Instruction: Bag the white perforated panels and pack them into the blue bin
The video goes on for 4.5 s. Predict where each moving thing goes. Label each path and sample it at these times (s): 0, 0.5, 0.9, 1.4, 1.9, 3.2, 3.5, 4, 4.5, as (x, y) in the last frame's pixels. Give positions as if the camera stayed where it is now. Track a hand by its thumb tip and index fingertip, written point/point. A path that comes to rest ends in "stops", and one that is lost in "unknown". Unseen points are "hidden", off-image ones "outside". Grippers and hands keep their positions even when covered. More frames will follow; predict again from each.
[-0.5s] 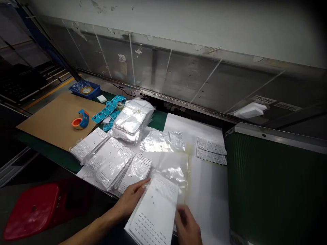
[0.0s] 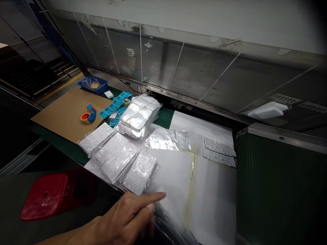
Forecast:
pair of white perforated panels: (162, 197) (161, 187) (132, 173) (127, 175) (139, 175) stops
clear plastic bag: (171, 225) (164, 193) (138, 174) (131, 179) (140, 179) stops
clear plastic bag: hidden hidden hidden hidden (169, 140) (161, 136) (173, 138) (187, 154) (191, 168)
left hand: (153, 209)/(165, 194) outside/(177, 236) (132, 182)/(127, 166) (113, 185)/(110, 184) (119, 181)/(118, 180) (154, 135)/(154, 134) (168, 137)/(166, 136) (171, 160)/(170, 164) (172, 173)/(169, 180)

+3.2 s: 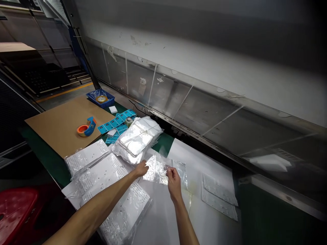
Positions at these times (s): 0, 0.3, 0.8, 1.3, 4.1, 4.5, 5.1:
clear plastic bag: (157, 169) (172, 179) (188, 211) (193, 237) outside outside (161, 207)
left hand: (151, 165)/(150, 162) (166, 178)/(164, 173) (169, 217)/(166, 221) (169, 241)/outside (168, 229)/outside outside (145, 212)/(146, 194)
right hand: (169, 170)/(165, 169) (165, 192)/(162, 187) (165, 227)/(167, 230) outside unknown

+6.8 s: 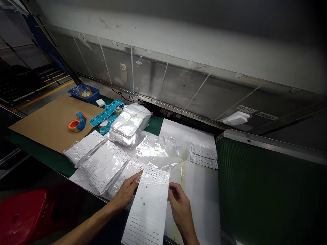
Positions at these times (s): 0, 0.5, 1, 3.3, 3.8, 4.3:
clear plastic bag: (165, 170) (152, 234) (149, 201) hidden hidden (128, 177)
white perforated panel: (148, 206) (149, 199) (149, 193) hidden hidden (128, 176)
white perforated panel: hidden hidden hidden (238, 183) (204, 190) (163, 197)
left hand: (143, 175)/(149, 169) (136, 233)/(149, 212) outside/(165, 228) unknown

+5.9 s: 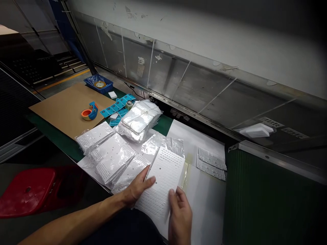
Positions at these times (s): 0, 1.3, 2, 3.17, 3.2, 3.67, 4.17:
white perforated panel: hidden hidden (126, 166) (145, 153) (145, 153) (152, 151) (146, 149)
white perforated panel: (161, 184) (160, 149) (118, 158) (141, 143) (141, 143) (144, 144) (140, 142)
clear plastic bag: (156, 144) hidden (157, 144) (164, 142) (164, 142) (169, 146) (162, 152)
right hand: (174, 190)/(176, 185) (169, 160)/(171, 152) (147, 146)/(148, 146) (154, 137)/(153, 140) (154, 137)/(153, 140) (155, 138)/(154, 139) (161, 136)/(161, 133)

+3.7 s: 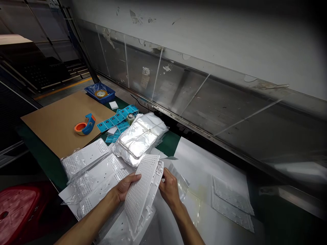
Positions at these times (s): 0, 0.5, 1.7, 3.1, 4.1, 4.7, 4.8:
white perforated panel: (152, 194) (144, 188) (154, 195) outside hidden outside outside
white perforated panel: (141, 191) (136, 184) (142, 184) outside hidden outside outside
clear plastic bag: (176, 180) (166, 187) hidden hidden (168, 241) outside outside
left hand: (141, 176)/(149, 173) (138, 171)/(148, 172) (143, 173)/(152, 175) outside outside/(151, 239) outside outside
right hand: (157, 174)/(156, 174) (166, 172)/(165, 165) unknown

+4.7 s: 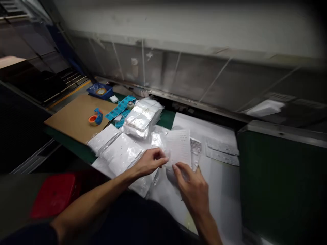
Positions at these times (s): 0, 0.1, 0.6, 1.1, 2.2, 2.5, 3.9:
white perforated panel: (195, 154) (194, 152) (183, 152) (182, 157) (204, 181) (191, 180) (156, 199)
white perforated panel: (178, 151) (177, 151) (167, 152) (168, 155) (186, 181) (171, 179) (168, 197)
clear plastic bag: (161, 151) (159, 159) (153, 166) (160, 163) (163, 171) (153, 188) (170, 164)
left hand: (169, 159)/(167, 161) (169, 160)/(168, 162) (163, 161)/(162, 163) (165, 166)/(164, 169) (156, 153)/(161, 149) (167, 162)/(169, 159) (159, 155)/(163, 155)
right hand: (177, 170)/(177, 165) (173, 168)/(175, 164) (165, 170)/(166, 167) (167, 173)/(167, 171) (196, 183)/(211, 171) (183, 187)/(190, 175) (180, 196)/(167, 171)

